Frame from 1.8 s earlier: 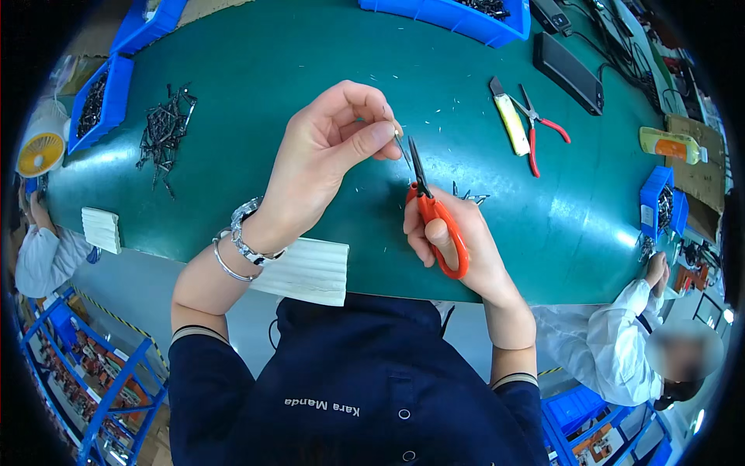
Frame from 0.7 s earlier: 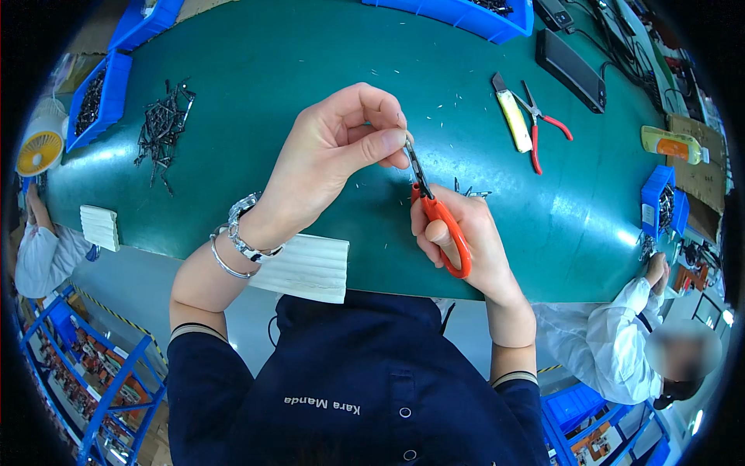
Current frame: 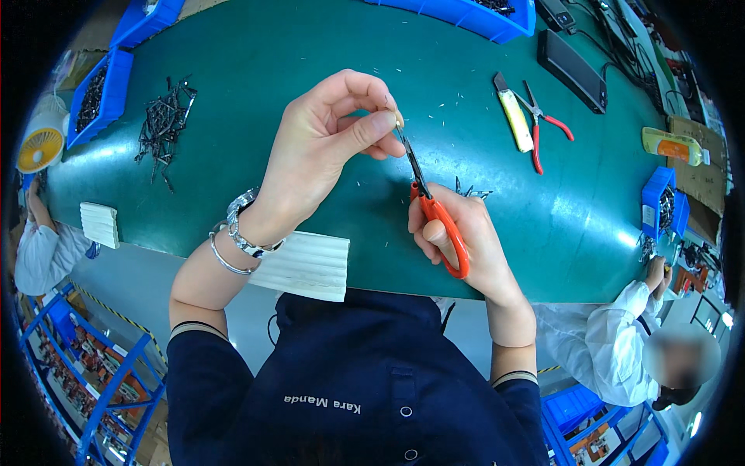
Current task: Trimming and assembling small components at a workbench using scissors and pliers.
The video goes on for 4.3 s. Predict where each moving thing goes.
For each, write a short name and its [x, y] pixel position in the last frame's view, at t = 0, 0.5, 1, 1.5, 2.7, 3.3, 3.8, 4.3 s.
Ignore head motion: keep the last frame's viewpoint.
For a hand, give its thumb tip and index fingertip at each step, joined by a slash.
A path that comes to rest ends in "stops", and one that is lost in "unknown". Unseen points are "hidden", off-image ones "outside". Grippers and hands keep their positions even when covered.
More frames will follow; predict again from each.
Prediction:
red-handled scissors: [430, 206] [462, 188] [493, 177] [554, 151] [548, 163] [431, 202] [425, 208] [425, 207]
small black metal strip: [398, 123] [395, 113] [185, 106] hidden hidden hidden hidden hidden
left hand: [392, 115]/[388, 106] [388, 110]/[385, 96] [175, 126]/[177, 115] [430, 174]/[447, 162] [434, 204]/[447, 193] [393, 122]/[395, 113] stops
right hand: [408, 229]/[424, 232] [451, 193]/[439, 208] [517, 187]/[466, 201] [577, 153]/[520, 151] [569, 161]/[514, 166] [413, 210]/[417, 222] [409, 224]/[417, 234] [408, 225]/[415, 229]

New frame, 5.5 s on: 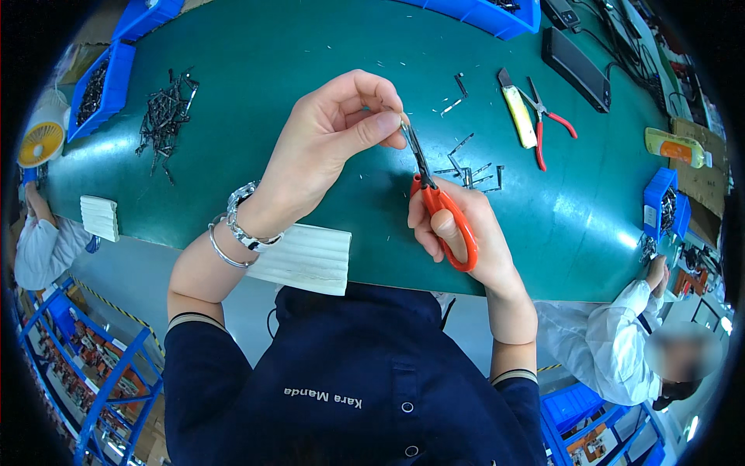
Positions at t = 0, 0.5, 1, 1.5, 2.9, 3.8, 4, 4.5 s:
red-handled scissors: [433, 199] [435, 203] [435, 202] [550, 164] [434, 196] stops
small black metal strip: [404, 123] [408, 127] [410, 132] [289, 95] hidden hidden hidden hidden
small black metal strip: [462, 97] [462, 97] [462, 97] [462, 97] [399, 109] [403, 111] stops
left hand: [395, 115]/[394, 109] [399, 121]/[403, 113] [406, 127]/[401, 117] [282, 93]/[286, 82] [392, 100]/[394, 84] [399, 109]/[403, 95] stops
right hand: [419, 213]/[423, 227] [420, 213]/[426, 231] [410, 220]/[428, 226] [580, 175]/[509, 172] [419, 204]/[420, 221] [404, 219]/[419, 220] [407, 219]/[423, 221] [411, 212]/[425, 221]

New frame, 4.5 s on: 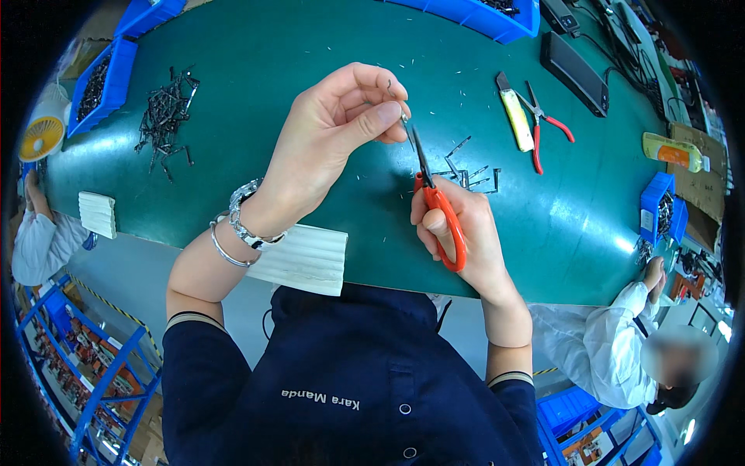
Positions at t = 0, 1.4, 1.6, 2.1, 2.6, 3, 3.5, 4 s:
red-handled scissors: [433, 198] [444, 186] [483, 174] [475, 175] [534, 164] [558, 160] [527, 166] [427, 196]
small black metal strip: [403, 114] [405, 127] [389, 120] hidden hidden hidden hidden hidden
small black metal strip: [449, 155] [449, 155] hidden hidden hidden hidden [447, 136] [396, 129]
left hand: [396, 107]/[401, 93] [400, 117]/[400, 105] [381, 120]/[387, 106] [207, 141]/[192, 101] [204, 86]/[193, 73] [431, 143]/[449, 140] [439, 151]/[449, 135] [387, 107]/[392, 104]
right hand: [408, 213]/[422, 222] [424, 197]/[429, 211] [490, 174]/[455, 191] [486, 181]/[447, 191] [557, 170]/[494, 174] [585, 166]/[523, 159] [539, 168]/[491, 175] [410, 205]/[415, 223]

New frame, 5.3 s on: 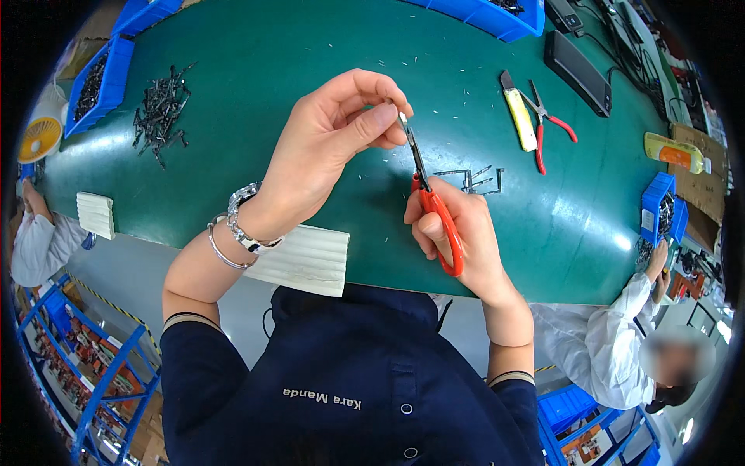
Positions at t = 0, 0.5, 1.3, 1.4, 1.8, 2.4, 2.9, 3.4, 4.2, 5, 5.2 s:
red-handled scissors: [428, 202] [427, 196] [433, 201] [433, 200] [567, 164] [563, 166] [505, 168] [433, 202] stops
small black metal strip: [403, 119] [404, 118] [410, 131] [411, 132] [294, 96] hidden hidden hidden hidden hidden hidden
small black metal strip: hidden hidden hidden hidden hidden hidden [431, 151] [408, 122] [410, 120] [413, 121] [415, 125]
left hand: [392, 108]/[400, 101] [394, 113]/[399, 102] [404, 125]/[406, 114] [405, 126]/[406, 116] [277, 94]/[282, 82] [444, 175]/[455, 163] [432, 153]/[435, 142] [397, 106]/[400, 91] [407, 114]/[407, 105] stops
right hand: [400, 217]/[417, 221] [408, 208]/[419, 222] [404, 212]/[422, 223] [406, 212]/[422, 224] [601, 172]/[528, 167] [588, 171]/[526, 164] [494, 177]/[472, 183] [417, 212]/[422, 227] [404, 221]/[422, 221] [423, 209]/[424, 224] [428, 211]/[423, 228]

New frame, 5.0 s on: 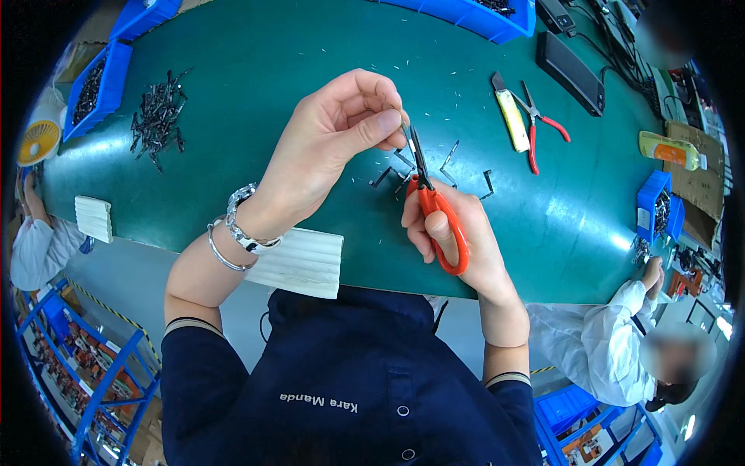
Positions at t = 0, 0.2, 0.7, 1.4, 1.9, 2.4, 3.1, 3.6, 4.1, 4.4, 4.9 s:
red-handled scissors: [428, 200] [428, 203] [429, 203] [430, 202] [432, 205] [431, 206] [431, 202] [516, 312] [481, 408] [485, 411] [487, 388]
small black metal strip: [404, 123] [406, 128] [409, 130] [405, 123] [406, 126] [407, 128] [412, 136] [358, 117] hidden hidden hidden
small black metal strip: hidden hidden hidden hidden hidden hidden hidden [411, 167] [411, 167] [411, 167] [426, 171]
left hand: [396, 115]/[394, 106] [398, 118]/[399, 108] [402, 121]/[402, 112] [398, 115]/[398, 106] [399, 120]/[402, 110] [401, 124]/[403, 111] [407, 130]/[405, 120] [341, 116]/[344, 104] [246, 134]/[244, 118] [392, 185]/[387, 167] [397, 181]/[397, 174]
right hand: [415, 210]/[417, 225] [420, 212]/[416, 229] [414, 218]/[421, 230] [411, 216]/[421, 227] [419, 214]/[421, 233] [450, 219]/[421, 238] [407, 219]/[423, 226] [541, 345]/[443, 340] outside outside [503, 448]/[444, 451]

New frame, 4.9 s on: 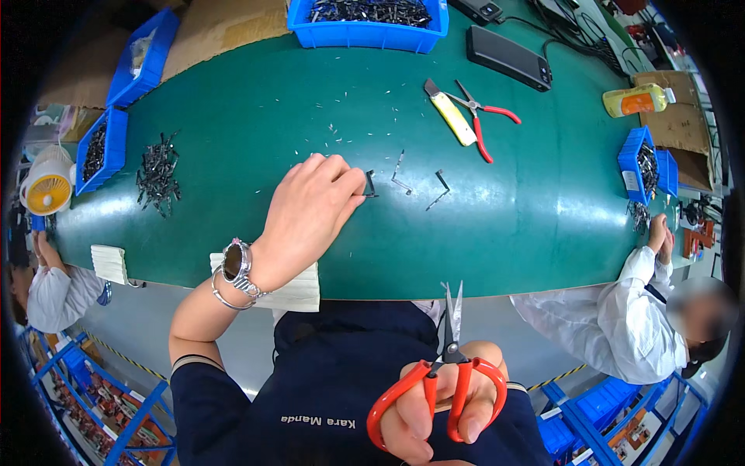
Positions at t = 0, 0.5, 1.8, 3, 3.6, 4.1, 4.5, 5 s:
red-handled scissors: [448, 370] [459, 309] [403, 182] [407, 186] [383, 203] [384, 210] stops
small black metal strip: [370, 183] [375, 176] [370, 175] [365, 167] [339, 153] stops
left hand: [353, 199]/[350, 192] [361, 188]/[369, 168] [368, 180]/[368, 164] [365, 176]/[362, 164] [333, 139]/[335, 135] stops
right hand: [482, 437]/[406, 439] [455, 380]/[415, 350] [378, 195]/[385, 198] [377, 204]/[390, 198] [373, 213]/[383, 233] [364, 228]/[383, 234] [365, 231]/[385, 230] [364, 227]/[385, 238]

